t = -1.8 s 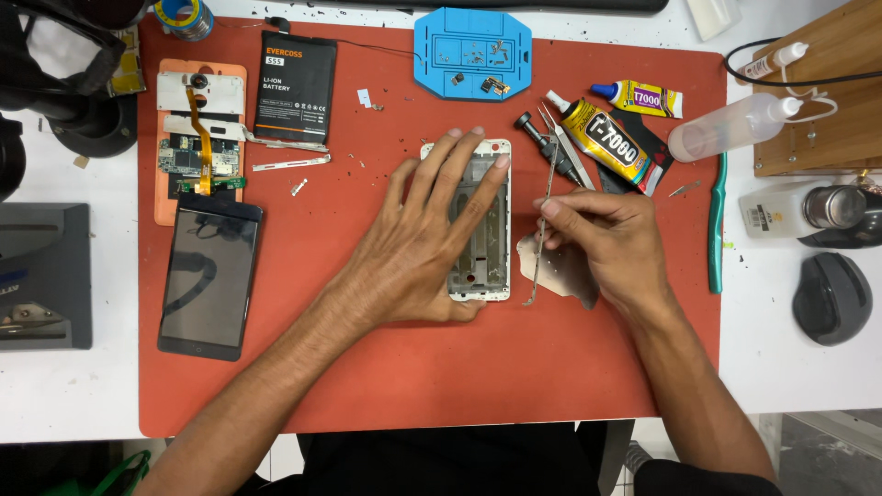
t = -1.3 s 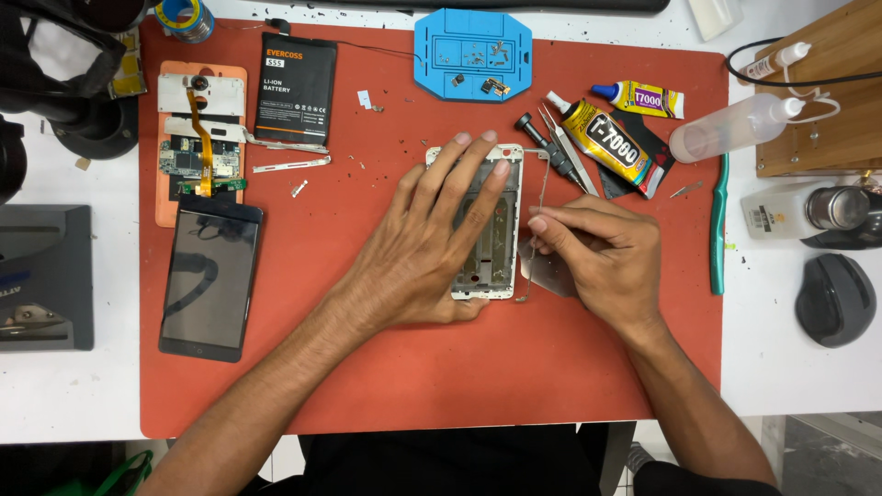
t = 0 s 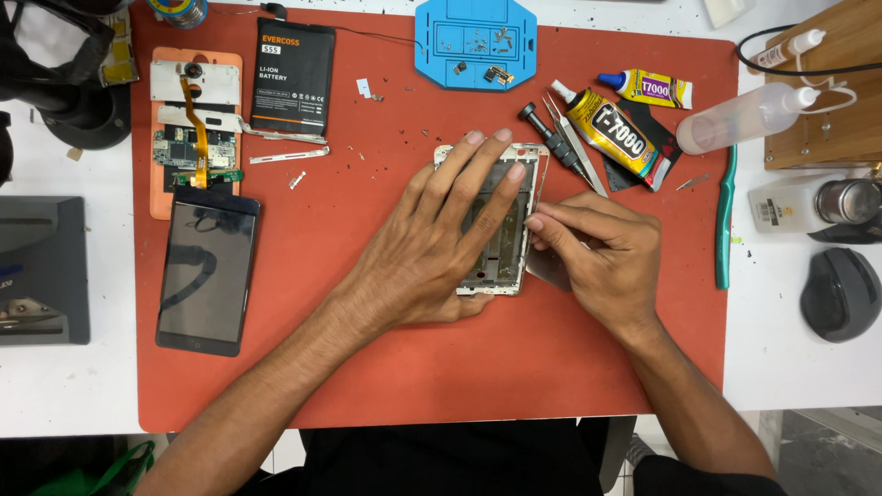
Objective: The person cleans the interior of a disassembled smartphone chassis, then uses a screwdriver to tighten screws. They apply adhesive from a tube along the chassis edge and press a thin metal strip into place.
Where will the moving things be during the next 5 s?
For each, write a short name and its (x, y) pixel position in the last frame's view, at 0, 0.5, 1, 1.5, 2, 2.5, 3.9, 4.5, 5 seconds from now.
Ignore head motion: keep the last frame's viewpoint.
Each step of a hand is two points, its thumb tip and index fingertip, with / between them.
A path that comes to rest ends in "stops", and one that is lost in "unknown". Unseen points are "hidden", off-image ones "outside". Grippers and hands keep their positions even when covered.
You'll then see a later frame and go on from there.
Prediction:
white smartphone chassis: (491, 223) (490, 225) (487, 224) (477, 198) (460, 180) (458, 188) (469, 201) (432, 226) (462, 252)
left hand: (495, 291)/(519, 171) (500, 288)/(522, 175) (515, 296)/(534, 193) (516, 288)/(533, 191) (509, 276)/(505, 166) (505, 278)/(508, 176) (516, 299)/(482, 164) (482, 214)/(407, 146) (508, 255)/(458, 205)
right hand: (531, 215)/(531, 210) (529, 215)/(528, 207) (528, 216)/(530, 207) (548, 214)/(532, 198) (521, 278)/(512, 235) (513, 285)/(509, 251) (525, 243)/(533, 204) (488, 266)/(489, 233) (533, 246)/(532, 224)

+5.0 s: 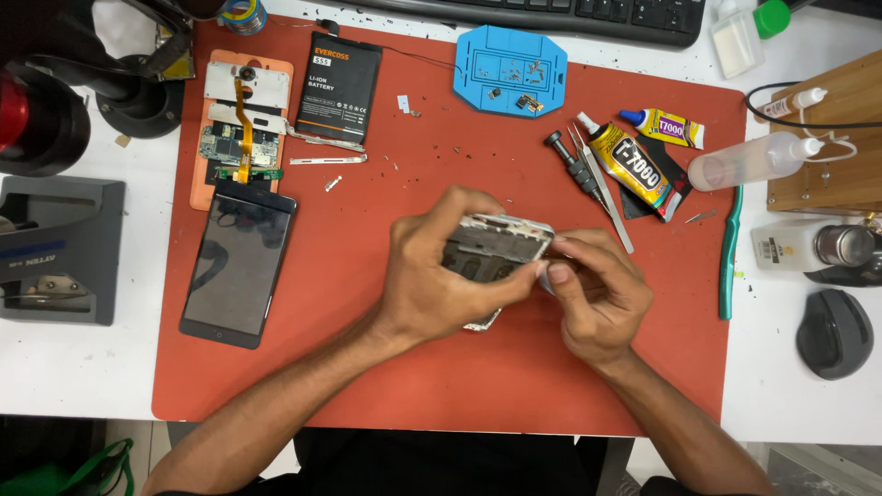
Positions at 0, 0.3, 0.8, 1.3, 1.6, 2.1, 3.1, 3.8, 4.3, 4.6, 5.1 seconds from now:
white smartphone chassis: (492, 262) (503, 277) (501, 289) (489, 295) (485, 276) (474, 261) (477, 255) (501, 261) (510, 262) (518, 256) (521, 254)
left hand: (540, 267)/(498, 217) (546, 283)/(513, 244) (545, 297)/(520, 258) (543, 293)/(512, 248) (539, 263)/(501, 220) (522, 227)/(498, 180) (498, 207)/(499, 173) (507, 249)/(477, 189) (501, 226)/(515, 179) (471, 287)/(512, 179) (478, 269)/(516, 181)
right hand: (557, 262)/(556, 242) (557, 268)/(567, 252) (564, 266)/(560, 260) (547, 269)/(552, 245) (570, 252)/(559, 214) (515, 273)/(527, 205) (514, 266)/(523, 222) (527, 252)/(531, 233) (534, 240)/(539, 234) (543, 232)/(549, 221) (542, 229)/(549, 227)

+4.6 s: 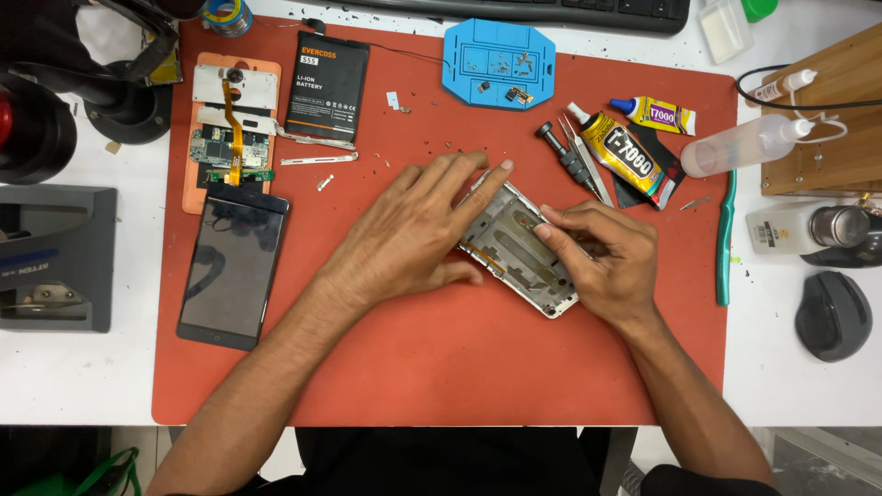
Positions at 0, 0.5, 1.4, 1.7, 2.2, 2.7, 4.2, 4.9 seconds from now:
white smartphone chassis: (514, 248) (517, 246) (503, 202) (501, 204) (502, 205) (503, 205) (484, 224) (496, 258)
left hand: (468, 281)/(505, 171) (475, 263)/(509, 173) (447, 231)/(454, 132) (449, 232)/(453, 136) (449, 234)/(456, 136) (449, 234)/(455, 138) (455, 178)/(440, 143) (495, 204)/(501, 170)
right hand: (538, 224)/(544, 213) (537, 220)/(544, 218) (544, 262)/(571, 186) (545, 269)/(569, 189) (544, 265)/(570, 188) (543, 262)/(569, 192) (511, 255)/(522, 196) (552, 229)/(568, 185)

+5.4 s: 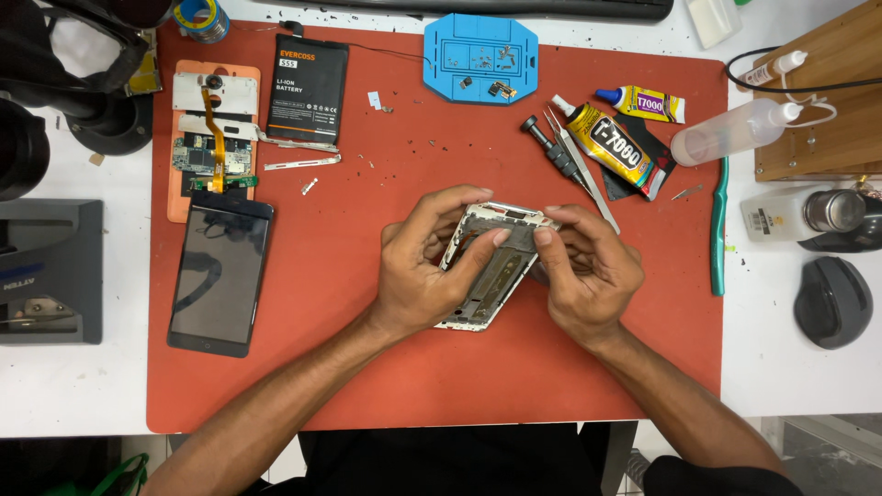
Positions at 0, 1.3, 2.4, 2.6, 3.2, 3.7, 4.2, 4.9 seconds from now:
white smartphone chassis: (492, 267) (485, 270) (474, 282) (470, 282) (464, 279) (457, 263) (450, 259) (449, 260)
left hand: (500, 229)/(486, 192) (491, 227)/(479, 192) (498, 228)/(513, 213) (495, 223)/(509, 206) (482, 213)/(492, 193) (473, 201)/(486, 183) (465, 197)/(470, 182) (464, 205)/(471, 184)
right hand: (544, 225)/(555, 208) (540, 230)/(546, 210) (541, 235)/(534, 202) (535, 236)/(527, 207) (510, 263)/(510, 192) (502, 249)/(508, 185) (507, 220)/(507, 206) (505, 219)/(505, 206)

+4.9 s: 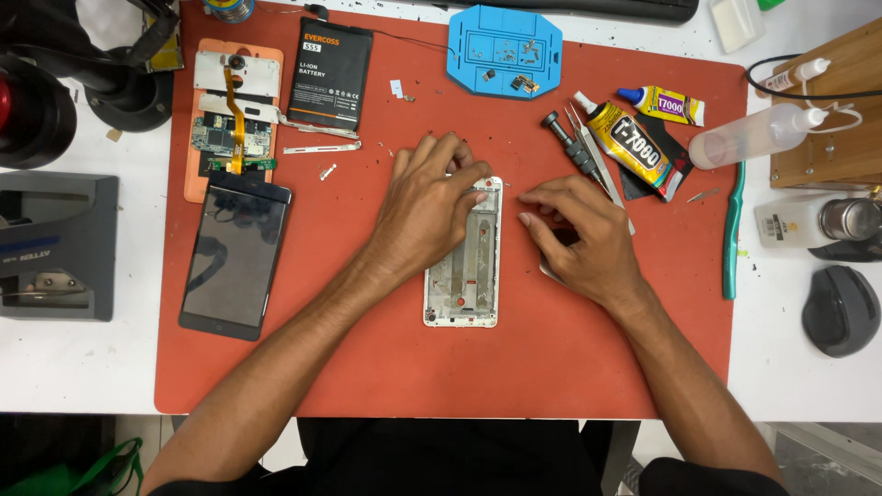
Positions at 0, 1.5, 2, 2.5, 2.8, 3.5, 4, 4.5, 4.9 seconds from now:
dark precision screwdriver: (571, 143) (560, 35) (539, 3) (525, 10) stops
right hand: (522, 212)/(523, 199) (554, 38)/outside outside (527, 8)/outside (527, 9)/outside (526, 9)/outside (526, 10)/outside (523, 15)/outside (527, 12)/outside

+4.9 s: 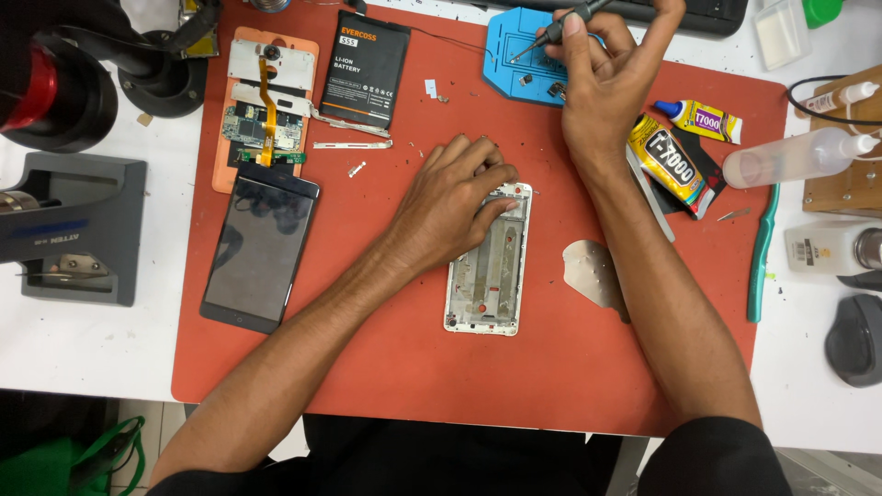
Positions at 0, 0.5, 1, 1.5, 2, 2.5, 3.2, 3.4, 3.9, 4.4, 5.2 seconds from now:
dark precision screwdriver: (571, 21) (579, 69) (580, 129) (615, 146) (606, 160) (606, 161) (599, 148) (585, 148) (579, 149) (571, 160) (571, 163)
left hand: (515, 204)/(511, 181) (507, 164)/(485, 165) (513, 173)/(502, 182) (516, 180)/(502, 195) (517, 173)/(506, 187) (522, 180)/(510, 186) (505, 193)/(521, 169) (507, 191)/(519, 187) stops
right hand: (575, 17)/outside (569, 74)/(634, 24) (571, 137)/(629, 92) (609, 153)/(683, 116) (586, 169)/(674, 137) (583, 168)/(672, 137) (583, 155)/(659, 110) (571, 158)/(638, 111) (560, 163)/(619, 115) (564, 175)/(598, 131) (546, 174)/(602, 134)

